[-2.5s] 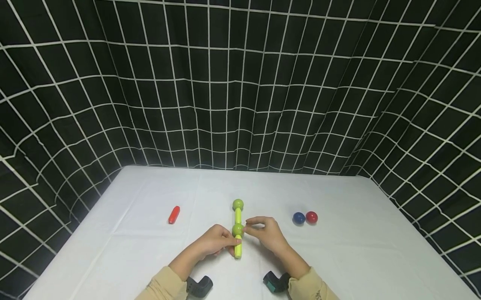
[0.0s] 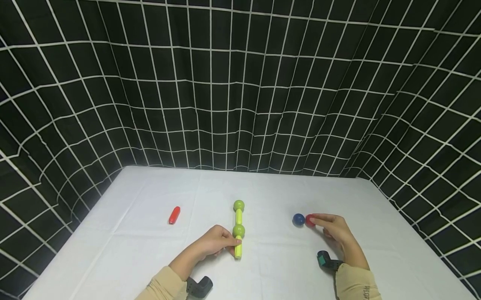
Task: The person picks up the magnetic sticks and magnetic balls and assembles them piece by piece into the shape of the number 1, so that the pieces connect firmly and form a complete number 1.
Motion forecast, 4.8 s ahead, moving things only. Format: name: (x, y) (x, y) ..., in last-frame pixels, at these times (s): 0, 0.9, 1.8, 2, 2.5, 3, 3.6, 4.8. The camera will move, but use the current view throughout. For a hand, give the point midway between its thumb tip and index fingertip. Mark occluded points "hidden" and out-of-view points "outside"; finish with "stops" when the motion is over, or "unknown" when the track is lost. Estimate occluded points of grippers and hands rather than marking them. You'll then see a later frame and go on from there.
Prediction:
red magnetic ball: (310, 220) (310, 221) (310, 214) (309, 212) (298, 211) (290, 211) (276, 217) (250, 235)
left hand: (244, 246) (245, 246) (243, 242) (243, 241) (241, 239) (240, 237) stops
right hand: (316, 218) (317, 220) (316, 213) (316, 211) (304, 209) (296, 209) (280, 216) (254, 233)

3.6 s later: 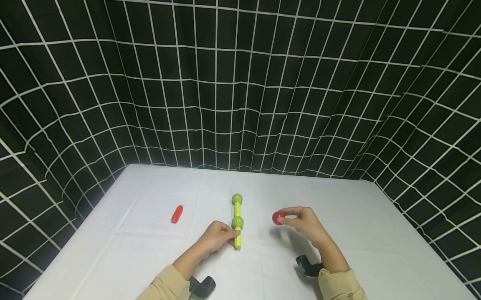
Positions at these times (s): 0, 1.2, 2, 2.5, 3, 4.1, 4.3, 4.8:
red magnetic ball: (279, 217) (253, 235) (243, 248) (241, 252) (240, 255) (237, 252) stops
right hand: (283, 217) (257, 234) (246, 246) (244, 252) stops

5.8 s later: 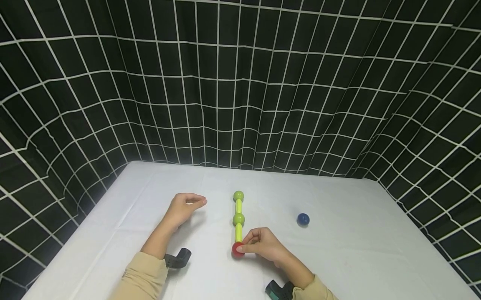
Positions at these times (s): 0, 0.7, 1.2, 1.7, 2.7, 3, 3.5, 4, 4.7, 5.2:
red magnetic ball: (238, 250) (238, 250) (238, 250) (238, 250) (238, 250) (238, 249) (239, 248) (238, 244) (237, 239) (234, 233)
red magnetic stick: (178, 211) (178, 211) (178, 211) (179, 212) (182, 212) (184, 210) (195, 211) (208, 217) (215, 231) (216, 234)
green magnetic ball-and-stick chain: (238, 220) (238, 220) (238, 220) (238, 220) (238, 220) (238, 220) (239, 218) (239, 215) (238, 211) (236, 206)
left hand: (209, 201) (181, 197) (180, 207) (183, 210) (186, 212) (187, 209) (198, 211) (213, 216) (222, 231) (222, 235)
right hand: (245, 248) (245, 248) (246, 249) (246, 248) (245, 248) (246, 248) (246, 247) (245, 243) (243, 237) (240, 231)

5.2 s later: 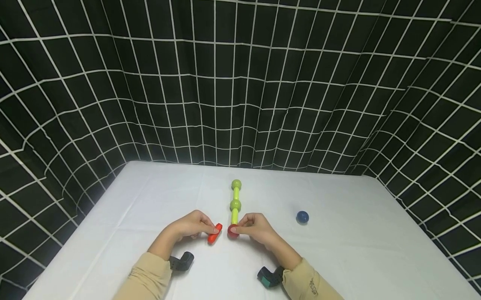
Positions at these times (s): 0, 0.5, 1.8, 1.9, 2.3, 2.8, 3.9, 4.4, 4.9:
red magnetic stick: (215, 233) (218, 241) (222, 242) (223, 242) (223, 242) (227, 245) (232, 246) stops
left hand: (221, 234) (224, 241) (228, 242) (228, 242) (229, 242) (233, 246) (237, 246) stops

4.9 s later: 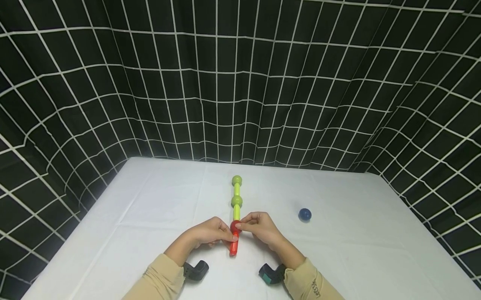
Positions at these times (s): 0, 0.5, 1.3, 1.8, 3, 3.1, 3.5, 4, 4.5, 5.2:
blue magnetic ball: (304, 214) (304, 214) (304, 214) (304, 214) (305, 215) (304, 215) (302, 215) (300, 214) (295, 214) (293, 215)
right hand: (242, 226) (242, 226) (243, 225) (267, 211) (316, 211) (314, 213) (310, 214) (305, 215) (298, 213) (298, 215)

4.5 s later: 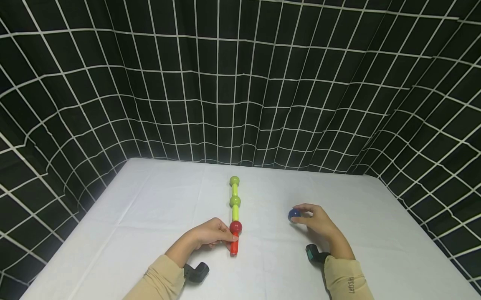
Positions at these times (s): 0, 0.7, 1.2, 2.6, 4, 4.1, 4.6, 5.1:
blue magnetic ball: (294, 215) (292, 217) (280, 217) (265, 231) (242, 259) (240, 260) (235, 262) (234, 261)
right hand: (297, 215) (297, 217) (284, 217) (269, 231) (244, 260) (243, 261) (239, 263) (239, 262)

